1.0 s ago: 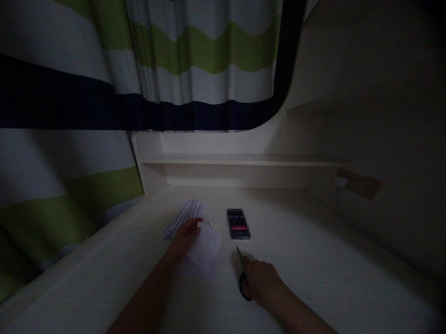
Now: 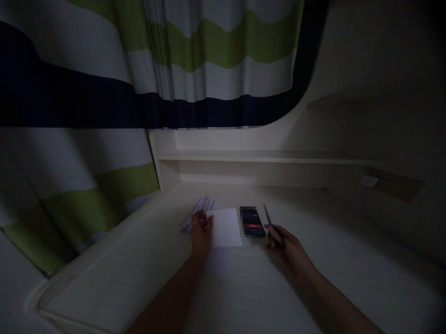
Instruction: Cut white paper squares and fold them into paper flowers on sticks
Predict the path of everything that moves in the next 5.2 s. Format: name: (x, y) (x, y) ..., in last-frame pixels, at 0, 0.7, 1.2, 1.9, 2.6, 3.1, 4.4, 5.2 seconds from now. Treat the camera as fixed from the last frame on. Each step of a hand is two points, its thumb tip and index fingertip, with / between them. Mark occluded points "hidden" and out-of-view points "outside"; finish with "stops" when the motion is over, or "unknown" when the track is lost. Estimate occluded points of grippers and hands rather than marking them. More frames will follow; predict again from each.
black-handled scissors: (272, 228) (285, 226) (269, 235) (271, 231) (282, 228) (278, 229) (277, 228) (250, 249)
white paper square: (224, 228) (261, 229) (247, 244) (251, 247) (256, 238) (252, 239) (249, 238) (222, 219)
flat white paper sheets: (217, 259) (218, 254) (208, 253) stops
left hand: (211, 217)/(204, 213) (233, 249)/(231, 236) (229, 248)/(229, 240) (249, 252)/(253, 244) (246, 237)/(251, 231) (247, 238)/(252, 238) (247, 239)/(250, 237) (222, 221)/(220, 217)
right hand: (269, 228)/(266, 226) (274, 229)/(282, 221) (261, 238)/(267, 229) (264, 237)/(268, 226) (273, 230)/(280, 224) (269, 233)/(275, 225) (268, 231)/(271, 226) (250, 256)/(242, 251)

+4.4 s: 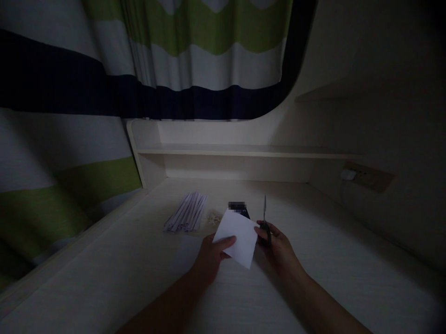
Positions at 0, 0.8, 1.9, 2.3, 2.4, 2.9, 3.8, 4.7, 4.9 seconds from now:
black-handled scissors: (266, 225) (238, 248) stops
white paper square: (236, 237) (208, 217) stops
left hand: (235, 238)/(238, 235) (208, 220)/(206, 215) stops
right hand: (257, 228)/(259, 223) (237, 256)/(229, 250) (237, 257)/(229, 251) (237, 258)/(229, 251) (236, 257)/(229, 251) (236, 258)/(229, 251) (235, 259)/(229, 250) stops

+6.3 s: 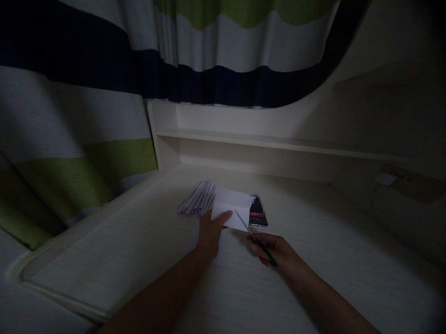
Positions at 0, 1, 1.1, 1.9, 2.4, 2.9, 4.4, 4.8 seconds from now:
black-handled scissors: (254, 238) (253, 240) (252, 240) (279, 228) (280, 226) (288, 224) (254, 248) (256, 248)
white paper square: (232, 208) (229, 208) (225, 207) (254, 239) (251, 232) (256, 219) (219, 202) (219, 201)
left hand: (232, 212)/(230, 210) (229, 210)/(226, 206) (226, 208)/(224, 205) (249, 239)/(250, 233) (253, 229)/(257, 222) (232, 204)/(250, 212) (222, 206)/(219, 205) (223, 206)/(221, 210)
right hand: (250, 246)/(246, 241) (248, 248)/(245, 241) (248, 248)/(245, 242) (265, 235)/(271, 227) (270, 237)/(265, 223) (273, 229)/(270, 218) (246, 260)/(242, 250) (246, 258)/(242, 250)

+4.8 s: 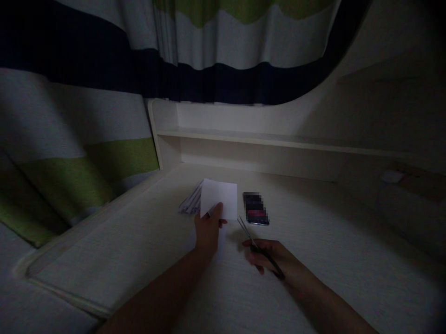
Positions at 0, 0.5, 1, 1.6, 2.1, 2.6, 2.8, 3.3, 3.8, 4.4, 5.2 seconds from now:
white paper square: (219, 199) (228, 202) (232, 204) (232, 204) (232, 204) (234, 203) (233, 202) (235, 202) (238, 205) (239, 205) (234, 207)
left hand: (223, 205)/(221, 209) (231, 210)/(228, 211) (233, 212)/(231, 216) (234, 212)/(232, 216) (233, 212)/(232, 216) (234, 212)/(232, 217) (234, 211)/(232, 217) (236, 212)/(234, 218) (238, 215)/(236, 221) (239, 215)/(236, 222) (235, 211)/(233, 218)
right hand: (246, 257)/(243, 249) (248, 253)/(243, 247) (249, 254)/(243, 248) (248, 254)/(242, 248) (248, 253)/(245, 249) (248, 252)/(248, 251) (248, 251)/(249, 251) (248, 251)/(249, 250) (249, 250)/(250, 251) (248, 250)/(251, 253) (247, 251)/(255, 256)

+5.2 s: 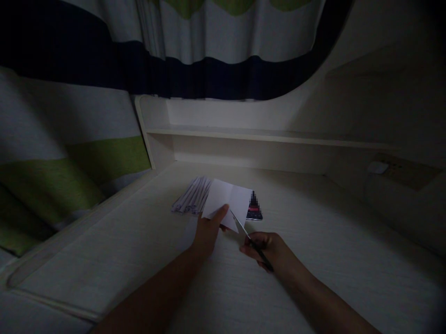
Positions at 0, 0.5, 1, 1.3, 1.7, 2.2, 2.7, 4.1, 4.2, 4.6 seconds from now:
black-handled scissors: (252, 242) (254, 237) (272, 217) (278, 218) (280, 219) (254, 234) (251, 238) stops
white paper square: (226, 204) (220, 202) (249, 235) (251, 222) (250, 220) (219, 197) (222, 200) stops
left hand: (227, 208)/(226, 214) (220, 202)/(218, 207) (245, 232)/(245, 226) (224, 201)/(237, 209) (252, 232)/(252, 227) (228, 209)/(224, 205) (232, 212)/(230, 214) (234, 215)/(232, 220) stops
right hand: (239, 247)/(248, 251) (243, 242)/(246, 239) (261, 224)/(259, 216) (264, 222)/(265, 212) (264, 221)/(269, 211) (245, 241)/(241, 233) (241, 246)/(239, 240) stops

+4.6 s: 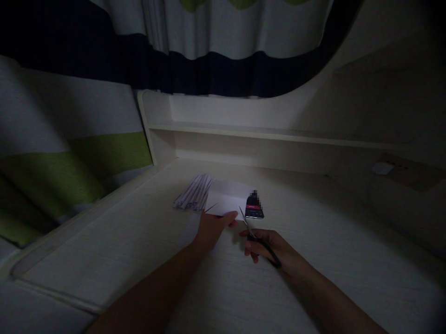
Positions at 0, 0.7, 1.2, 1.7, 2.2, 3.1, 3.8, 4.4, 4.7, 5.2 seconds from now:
black-handled scissors: (253, 237) (254, 237) (254, 237) (255, 238) (255, 237) (256, 238) (290, 212) (292, 214) (283, 219) (256, 231)
white paper square: (226, 199) (227, 198) (226, 198) (229, 200) (231, 203) (231, 204) (243, 220) (261, 211) (253, 217) (225, 192)
left hand: (236, 213)/(233, 219) (236, 213)/(233, 217) (236, 214)/(233, 218) (237, 215)/(234, 220) (240, 218)/(236, 225) (241, 216)/(238, 220) (240, 220)/(236, 219) (248, 229)/(247, 212) (259, 237)/(260, 235) (235, 209)/(235, 208)
right hand: (243, 243)/(240, 239) (242, 244)/(241, 240) (242, 245)/(244, 245) (243, 244)/(245, 246) (244, 243)/(246, 247) (244, 242)/(247, 246) (274, 210)/(271, 207) (274, 215)/(277, 208) (266, 220)/(270, 213) (245, 235)/(242, 237)

